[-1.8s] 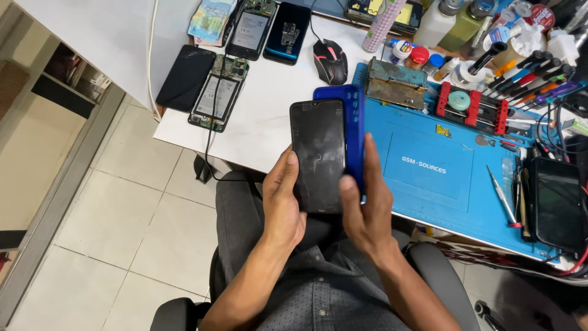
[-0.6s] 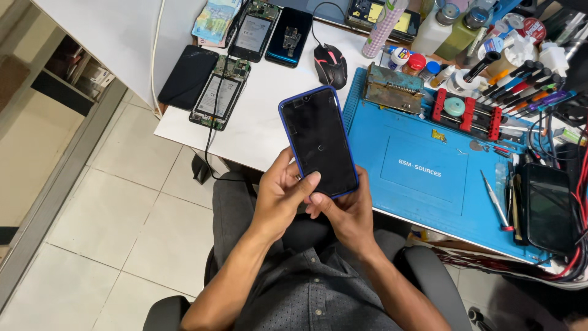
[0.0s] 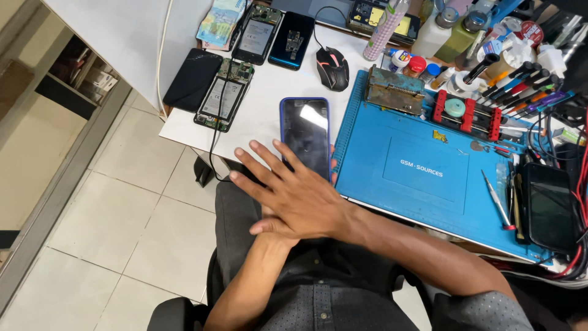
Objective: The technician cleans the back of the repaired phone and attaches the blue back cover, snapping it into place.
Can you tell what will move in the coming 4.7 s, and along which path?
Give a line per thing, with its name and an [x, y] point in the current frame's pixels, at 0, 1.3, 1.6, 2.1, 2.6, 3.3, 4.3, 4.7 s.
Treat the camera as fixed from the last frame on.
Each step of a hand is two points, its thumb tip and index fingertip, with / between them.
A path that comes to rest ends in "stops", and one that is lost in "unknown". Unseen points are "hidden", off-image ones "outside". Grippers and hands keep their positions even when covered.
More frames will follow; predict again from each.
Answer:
black Redmi smartphone: [306, 138] [318, 149] stops
blue phone back cover: [306, 138] [318, 149] stops
clear bottle with pink patterned label: [385, 30] [385, 29] [405, 58] [353, 191] [355, 158] [354, 165] [382, 74] [390, 47]
small white bottle cap: hidden hidden hidden [322, 187] [272, 152] [302, 160] hidden hidden
left hand: [274, 163]/[320, 148] [302, 153]/[296, 141] [308, 158]/[300, 142] [315, 187]/[313, 198] [266, 157]/[279, 158] [294, 158]/[305, 159] [291, 185]/[292, 180] [287, 193]/[288, 194]
right hand: [253, 242]/[230, 178] [373, 3]/outside [412, 33]/[422, 14] [342, 210]/[327, 179] [348, 176]/[341, 152] [345, 182]/[342, 154] unknown

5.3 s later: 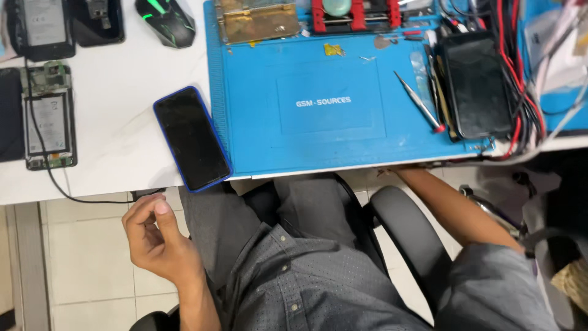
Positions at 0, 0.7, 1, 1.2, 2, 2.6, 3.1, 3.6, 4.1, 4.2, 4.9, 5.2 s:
black Redmi smartphone: [193, 139] [193, 139] [193, 139] [193, 139] [195, 139] [201, 136] [221, 162] [234, 184] [224, 203] [222, 205] [215, 195] [189, 198]
blue phone back cover: [193, 139] [193, 139] [193, 139] [193, 139] [195, 139] [201, 136] [221, 162] [234, 184] [224, 203] [222, 205] [215, 195] [189, 198]
crumpled white tissue: hidden hidden [279, 271] [221, 238] [189, 168] [191, 139] [118, 209] [131, 303] [119, 287] [96, 192] [93, 237] [112, 237]
left hand: [161, 211]/[164, 211] [259, 234]/[272, 232] [287, 247]/[291, 243] [206, 228]/[216, 209] [167, 200]/[159, 180] [114, 165]/[148, 123] [92, 195]/[160, 146] [126, 222]/[183, 176] [111, 238]/[162, 197] [110, 239]/[180, 187] [111, 230]/[155, 192] [95, 235]/[143, 186]
right hand: [375, 125]/[360, 115] [347, 197]/[347, 192] [280, 269]/[267, 248] [238, 238]/[213, 226] [208, 173]/[185, 168] [205, 147]/[186, 137] [183, 250]/[139, 237] [179, 318]/[152, 295] [171, 313]/[138, 305] [162, 259]/[120, 261] [156, 280]/[111, 273] [173, 283]/[132, 274]

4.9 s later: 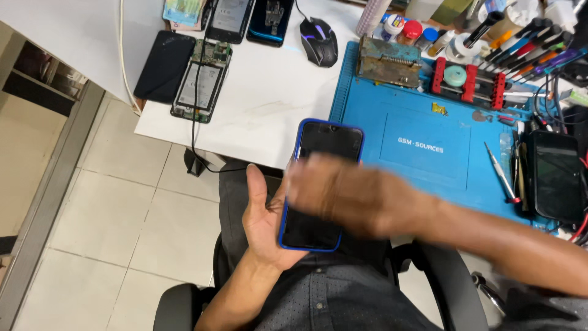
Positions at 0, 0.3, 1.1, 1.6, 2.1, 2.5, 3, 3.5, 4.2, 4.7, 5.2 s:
black Redmi smartphone: [321, 185] [305, 178] [320, 197] [318, 191] [307, 178] [293, 176] [268, 160] [312, 186] [298, 183] [284, 176] [281, 174]
blue phone back cover: [321, 185] [305, 178] [320, 197] [318, 191] [307, 178] [293, 176] [268, 160] [312, 186] [298, 183] [284, 176] [281, 174]
crumpled white tissue: [292, 173] [305, 178] [289, 173] [307, 144] [276, 231] [286, 225] [291, 226] [278, 186] [294, 161] [294, 144] [292, 198]
left hand: [253, 178]/[303, 161] [257, 176]/[305, 152] [261, 198]/[303, 173] [241, 181]/[305, 151] [243, 169]/[312, 153] [254, 168]/[314, 157] [249, 167]/[298, 144] [251, 176]/[302, 160] [260, 172]/[301, 155] [246, 169]/[276, 151] [245, 181]/[268, 154]
right hand: [325, 222]/[295, 205] [345, 228]/[305, 212] [332, 232]/[296, 213] [334, 185]/[294, 179] [320, 259]/[284, 248] [327, 248]/[293, 240] [305, 240]/[287, 241] [300, 215]/[281, 211] [327, 192]/[293, 196] [314, 180]/[291, 175] [311, 223]/[288, 220]

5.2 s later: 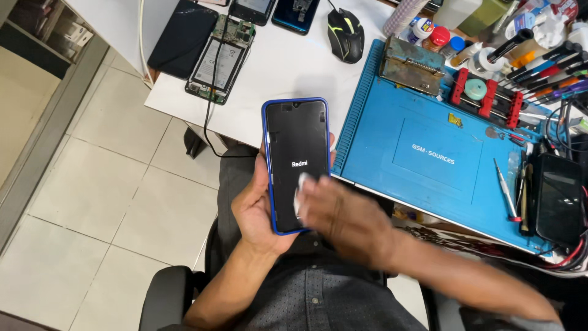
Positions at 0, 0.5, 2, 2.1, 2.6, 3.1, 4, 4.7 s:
black Redmi smartphone: [299, 165] [333, 199] [330, 44] [328, 75] [334, 139] [343, 171] [348, 173] [331, 173]
blue phone back cover: [299, 165] [333, 199] [330, 44] [328, 75] [334, 139] [343, 171] [348, 173] [331, 173]
crumpled white tissue: [301, 191] [322, 153] [455, 159] stops
black toothbrush: hidden hidden hidden hidden hidden hidden [572, 129] [322, 187]
black smartphone in dark case: [557, 199] [557, 199] [561, 180] [573, 181] [572, 176] [566, 174] [576, 212] [542, 196]
left hand: [263, 168]/[289, 143] [299, 192]/[323, 166] [302, 41]/[342, 6] [298, 69]/[339, 40] [304, 133]/[346, 112] [305, 152]/[358, 137] [315, 156]/[365, 141] [292, 166]/[347, 147]
right hand: [323, 219]/[301, 213] [339, 175]/[325, 171] [536, 199]/[564, 172] [545, 199]/[566, 175] [536, 191]/[541, 194] [534, 180]/[543, 180] [558, 160]/[562, 156] [348, 191]/[346, 180]

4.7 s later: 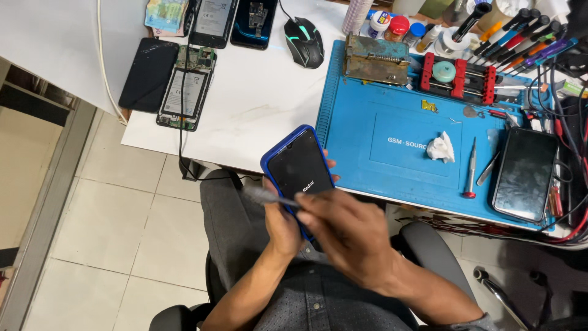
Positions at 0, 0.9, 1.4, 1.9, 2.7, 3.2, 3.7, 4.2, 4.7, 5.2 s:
black Redmi smartphone: [303, 182] [302, 192] [301, 196] [303, 202] [285, 194] [274, 168] [278, 192] [281, 190] [284, 199] [243, 163]
blue phone back cover: [303, 182] [302, 192] [301, 196] [303, 202] [285, 194] [274, 168] [278, 192] [281, 190] [284, 199] [243, 163]
black toothbrush: [287, 201] [315, 173] [334, 155] [313, 166] [304, 147] [265, 192] [299, 144] [276, 184] [304, 156] [301, 238]
left hand: [262, 182]/[317, 154] [264, 188]/[299, 158] [263, 197]/[305, 164] [269, 188]/[313, 175] [245, 179]/[301, 165] [240, 188]/[268, 155] [232, 200]/[264, 147] [242, 199]/[273, 150] [240, 183]/[290, 159] [201, 155]/[256, 133]
right hand: [313, 201]/[308, 191] [332, 179]/[327, 172] [347, 161]/[345, 156] [323, 176]/[324, 166] [311, 168]/[305, 148] [294, 212]/[272, 184] [320, 173]/[310, 143] [296, 206]/[285, 179] [322, 172]/[306, 150] [320, 248]/[295, 237]

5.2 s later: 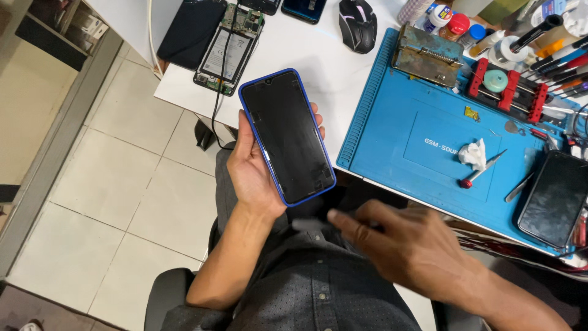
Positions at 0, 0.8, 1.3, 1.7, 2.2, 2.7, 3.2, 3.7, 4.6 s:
black Redmi smartphone: [288, 138] [273, 121] [270, 127] [274, 126] [102, 108] [116, 110] [261, 110] [269, 125] [268, 129]
blue phone back cover: [288, 138] [273, 121] [270, 127] [274, 126] [102, 108] [116, 110] [261, 110] [269, 125] [268, 129]
black toothbrush: [335, 223] [316, 228] [352, 175] [322, 241] [440, 144] stops
black charging cable: [215, 110] [215, 110] [215, 110] [215, 110] [215, 110] [234, 71] [310, 199] [317, 184] [311, 198]
left hand: [247, 121]/[307, 109] [220, 124]/[277, 88] [216, 132]/[264, 90] [220, 131]/[270, 93] [32, 127]/[98, 69] [9, 122]/[139, 57] [205, 98]/[265, 77] [209, 118]/[268, 90] [213, 127]/[287, 96]
right hand: [353, 236]/[332, 221] [331, 229]/[316, 205] [360, 192]/[356, 177] [333, 248]/[328, 225] [298, 205]/[290, 197] [280, 154]/[283, 157] [312, 213]/[308, 198] [321, 202]/[304, 203] [310, 210]/[300, 222]

